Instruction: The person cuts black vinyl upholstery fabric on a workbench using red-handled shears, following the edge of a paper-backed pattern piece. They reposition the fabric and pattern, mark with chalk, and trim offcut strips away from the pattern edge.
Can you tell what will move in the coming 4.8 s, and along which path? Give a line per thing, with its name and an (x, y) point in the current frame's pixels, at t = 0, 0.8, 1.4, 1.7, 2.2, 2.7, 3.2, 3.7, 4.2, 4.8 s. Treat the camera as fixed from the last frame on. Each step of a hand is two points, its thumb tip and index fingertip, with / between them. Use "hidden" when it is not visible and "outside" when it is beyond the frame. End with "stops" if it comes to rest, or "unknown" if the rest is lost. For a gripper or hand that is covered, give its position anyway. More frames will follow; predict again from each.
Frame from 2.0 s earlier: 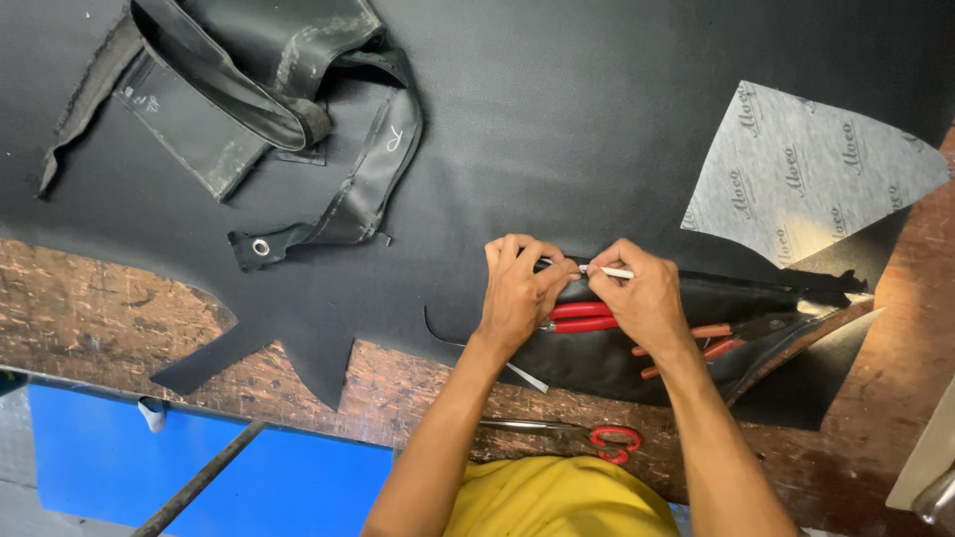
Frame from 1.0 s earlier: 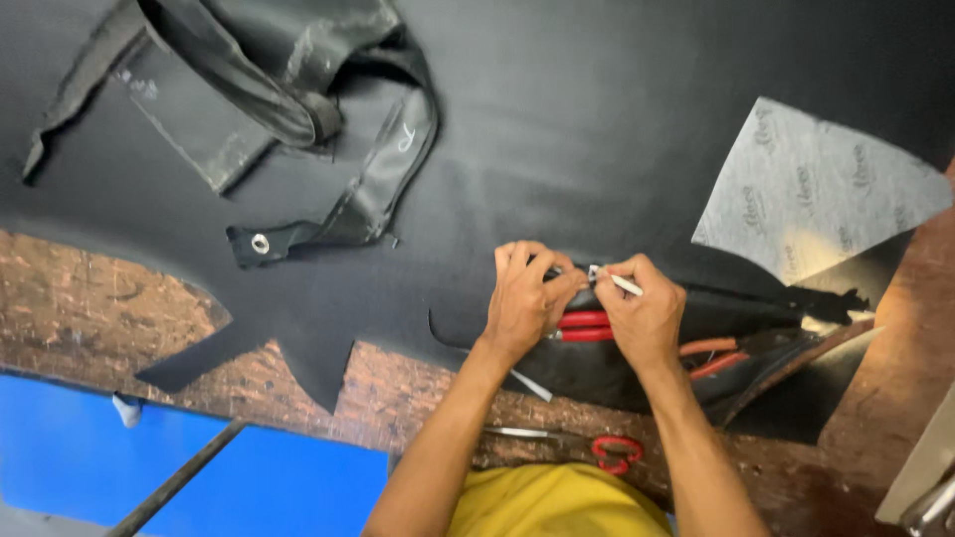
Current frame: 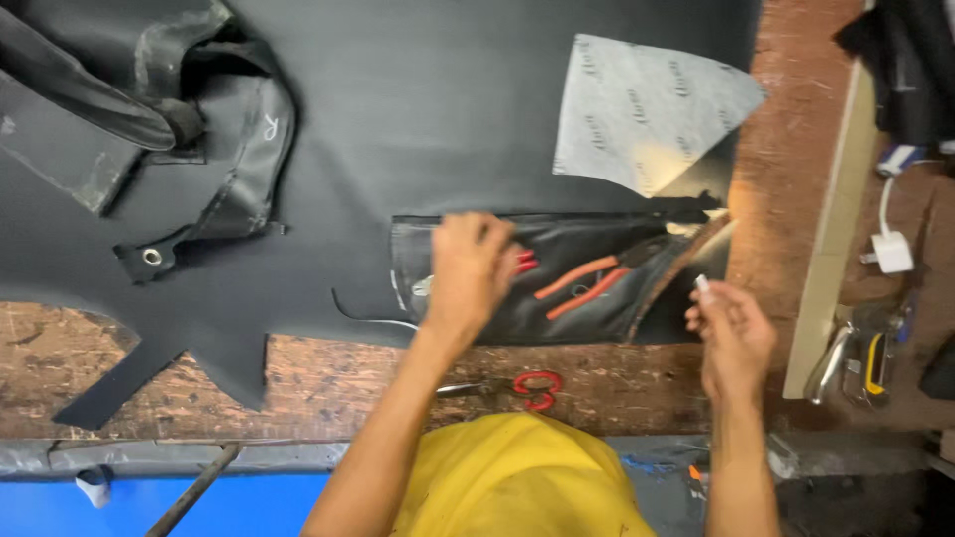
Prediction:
white chalk pencil: (706, 289) (752, 310) (705, 285) (679, 290) (712, 287) (695, 288) (719, 286) (589, 288) (573, 269) (689, 287)
red-handled pliers: (518, 263) (518, 263) (518, 263) (491, 248) (627, 396) (614, 394) stops
orange-handled pliers: (604, 276) (652, 375) stops
worn black vinyl panel marked R: (555, 276) (555, 276) (555, 276) (555, 276) (555, 276) (556, 269) (535, 301) (451, 326) (443, 321) (475, 344)
left hand: (515, 257)/(511, 230) (620, 397)/(625, 359) (539, 323)/(536, 304) (486, 254)/(486, 239) (618, 407)/(622, 379) (562, 330)/(569, 302) (542, 359)/(543, 333) (555, 308)/(541, 258) (562, 313)/(547, 251) (488, 328)/(455, 298)
right hand: (707, 297)/(708, 284) (738, 304)/(740, 294) (694, 282)/(686, 270) (668, 289)/(661, 276) (704, 286)/(698, 274) (681, 289)/(677, 276) (705, 287)/(699, 271) (583, 288)/(580, 277) (579, 276)/(575, 268) (680, 291)/(681, 277)

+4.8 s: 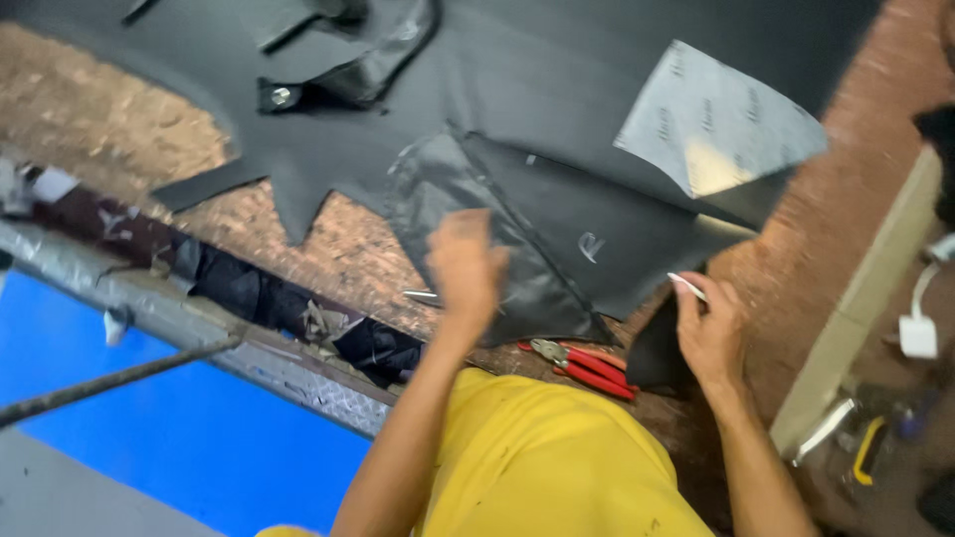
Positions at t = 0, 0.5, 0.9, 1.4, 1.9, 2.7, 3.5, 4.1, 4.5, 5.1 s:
white chalk pencil: (688, 286) (722, 327) (846, 390) (812, 373) (807, 332) (657, 358) (670, 378) (674, 372) stops
red-handled pliers: (585, 368) (585, 368) (585, 368) (585, 368) (585, 368) (585, 368) (637, 369) (641, 369) (637, 368) (629, 353)
worn black vinyl panel marked R: (485, 257) (484, 254) (472, 257) (403, 273) (195, 280) hidden hidden hidden hidden hidden
new vinyl panel with grey backing, marked R: (604, 224) (604, 224) (604, 224) (604, 224) (604, 224) (604, 224) (604, 224) (591, 228) (574, 226) (599, 215)
triangular black vinyl offcut: (657, 351) (672, 331) (781, 375) (749, 355) (738, 339) hidden hidden hidden hidden hidden
grey printed vinyl offcut: (712, 119) (712, 119) (712, 119) (712, 119) (712, 119) (712, 119) (712, 119) (701, 123) (638, 113) (675, 107)
left hand: (501, 256)/(484, 214) (461, 260)/(419, 242) (446, 261)/(419, 243) (363, 279)/(347, 257) (255, 290)/(234, 277) (296, 339)/(287, 322) (588, 271)/(582, 248) (642, 117)/(627, 98) (586, 131)/(573, 111) (604, 153)/(613, 141)
right hand: (678, 286)/(684, 276) (696, 325)/(712, 324) (809, 387)/(821, 398) (783, 370)/(795, 379) (761, 341)/(771, 346) (648, 366)/(643, 350) (649, 397)/(667, 357) (647, 390)/(668, 354) (644, 391)/(667, 360) (643, 346)/(638, 315)

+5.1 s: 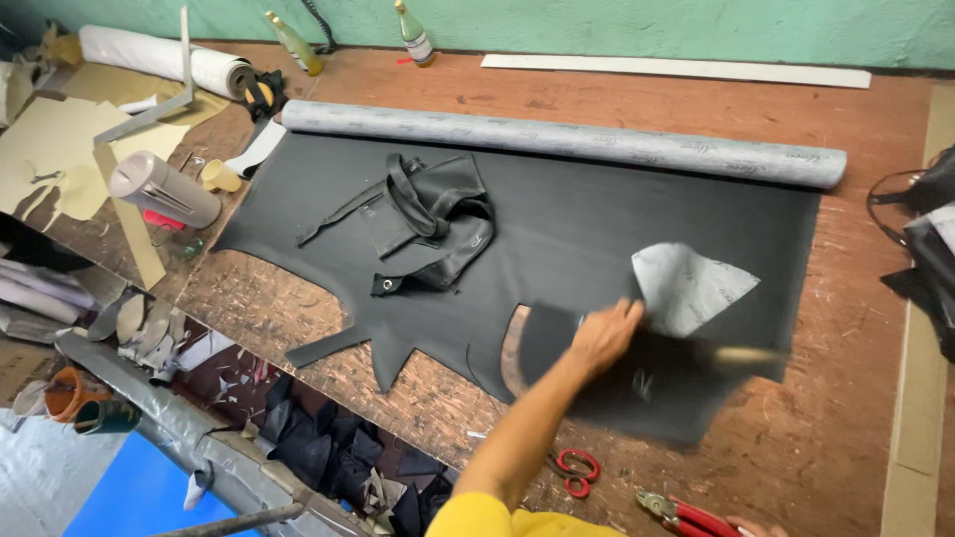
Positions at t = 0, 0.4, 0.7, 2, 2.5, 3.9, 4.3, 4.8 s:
white chalk pencil: outside (750, 536) outside (640, 404) (603, 310) hidden (474, 363) (491, 369)
new vinyl panel with grey backing, marked R: (634, 373) (616, 257) (606, 259) (606, 259) (604, 256) (463, 330) (441, 310) (440, 316)
grey printed vinyl offcut: (686, 286) (651, 179) (637, 192) stops
old black vinyl straps with grommet: (422, 216) (422, 216) (422, 216) (394, 182) (400, 187) stops
left hand: (629, 321)/(635, 312) (599, 203)/(583, 172) (515, 340)/(498, 317) (381, 214)/(380, 208) (469, 476)/(491, 475) (444, 354)/(444, 348) (390, 323)/(390, 329) (391, 340)/(387, 349)
right hand: (708, 514)/(696, 477) (707, 520)/(694, 480) (701, 536)/(726, 493) (616, 400)/(639, 396) (586, 293)/(590, 301) (428, 393)/(434, 388) (461, 361)/(482, 353) (471, 365)/(506, 349)

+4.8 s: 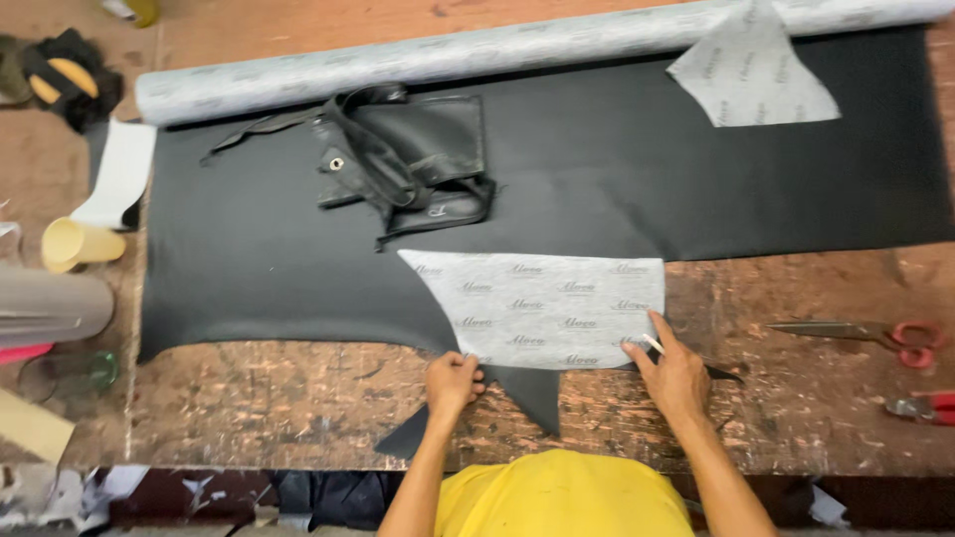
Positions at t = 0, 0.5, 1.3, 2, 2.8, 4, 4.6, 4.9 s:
white chalk pencil: (652, 343) (649, 338) (598, 308) (642, 294) (629, 352) (657, 323) (680, 352) (681, 348)
new vinyl panel with grey backing, marked R: (549, 307) (537, 312) (546, 324) (532, 304) (519, 280) (515, 286) (521, 297) (528, 300)
left hand: (473, 357)/(472, 369) (472, 365)/(469, 378) (491, 338)/(488, 326) (471, 272)/(459, 251) (453, 305)/(422, 278) (420, 286)/(405, 272) (430, 291)/(415, 280) (437, 293)/(421, 282)
right hand: (625, 348)/(653, 313) (625, 344)/(649, 307) (582, 327)/(578, 271) (612, 305)/(639, 304) (620, 350)/(630, 320) (639, 323)/(652, 320) (659, 353)/(673, 347) (669, 348)/(674, 345)

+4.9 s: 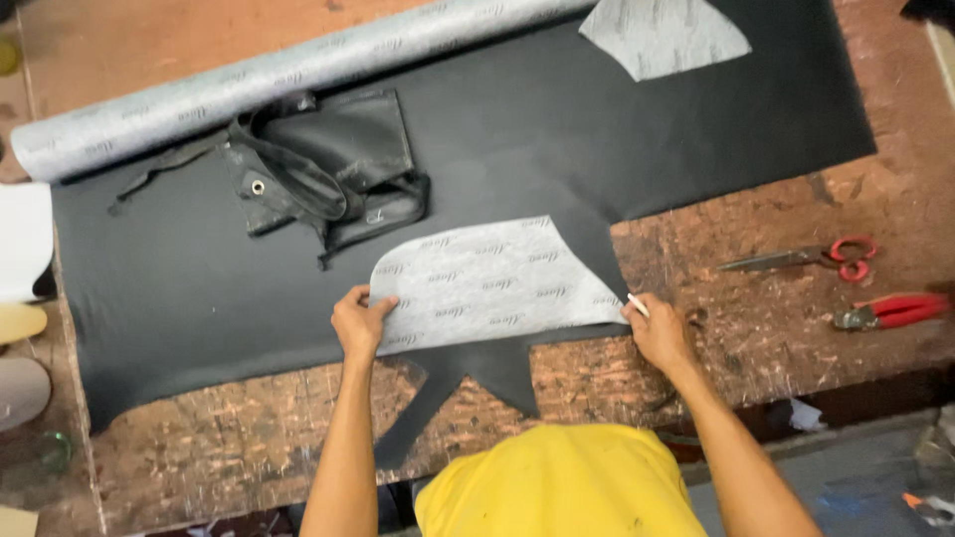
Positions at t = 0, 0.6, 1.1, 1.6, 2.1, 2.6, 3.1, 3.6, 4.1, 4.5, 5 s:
white chalk pencil: (639, 304) (663, 314) (655, 318) (677, 322) (711, 325) (695, 322) (696, 321) (694, 322) (693, 320) (734, 316) (736, 304)
new vinyl panel with grey backing, marked R: (485, 286) (487, 287) (486, 288) (504, 297) (503, 295) (510, 293) (514, 292) (506, 292) (508, 291) (510, 291) (501, 290)
left hand: (393, 298)/(374, 290) (395, 297)/(374, 288) (394, 297)/(374, 289) (408, 304)/(390, 296) (408, 304)/(390, 296) (411, 304)/(392, 297) (407, 299)/(393, 293) (405, 298)/(388, 292) (472, 305)/(449, 273) (509, 319)/(484, 269) (504, 321)/(477, 270)
right hand: (627, 307)/(632, 302) (643, 323)/(659, 309) (642, 320)/(650, 315) (662, 328)/(669, 325) (680, 328)/(692, 329) (659, 327)/(683, 335) (660, 326)/(684, 334) (658, 324)/(682, 333) (660, 322)/(680, 331) (726, 317)/(732, 307) (729, 311)/(734, 295)

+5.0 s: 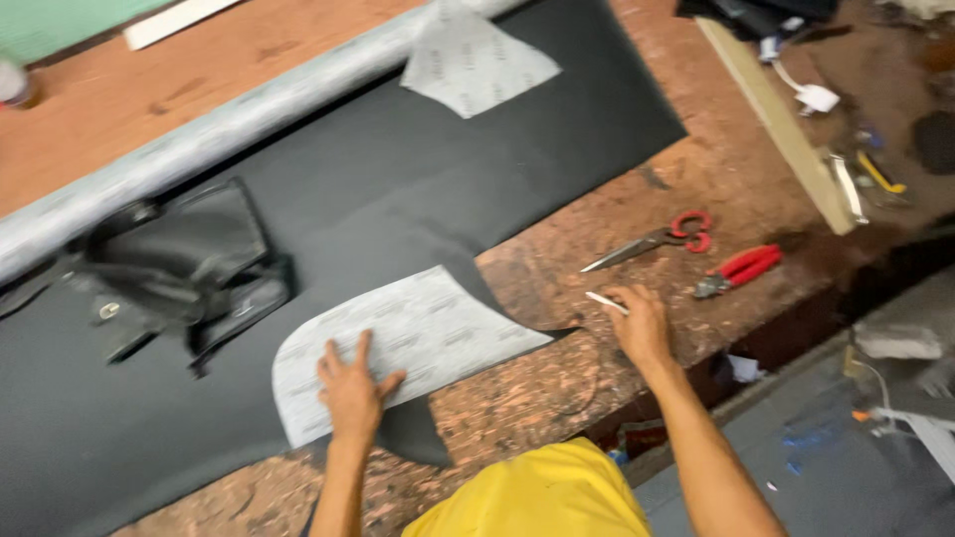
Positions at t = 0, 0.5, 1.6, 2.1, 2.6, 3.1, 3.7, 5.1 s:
red-handled pliers: (739, 272) (734, 272) (470, 312) (367, 348) (315, 368) (318, 372) (303, 383) (303, 383)
orange-handled pliers: hidden (786, 244) hidden hidden hidden hidden hidden (531, 331)
new vinyl panel with grey backing, marked R: (395, 346) (391, 348) (384, 349) (391, 350) (385, 352) (379, 355) (386, 350) (364, 360)
left hand: (405, 376)/(366, 333) (399, 379)/(361, 337) (376, 370)/(357, 324) (302, 390)/(284, 374) (312, 391)/(292, 374) (310, 393)/(289, 376) (306, 397)/(287, 380) (504, 367)/(493, 322)
right hand: (608, 308)/(608, 293) (750, 256)/(774, 268) (468, 306)/(466, 296) (361, 335)/(390, 310) (312, 355)/(357, 292) (320, 375)/(350, 309) (389, 361)/(415, 318) (531, 368)/(532, 332)

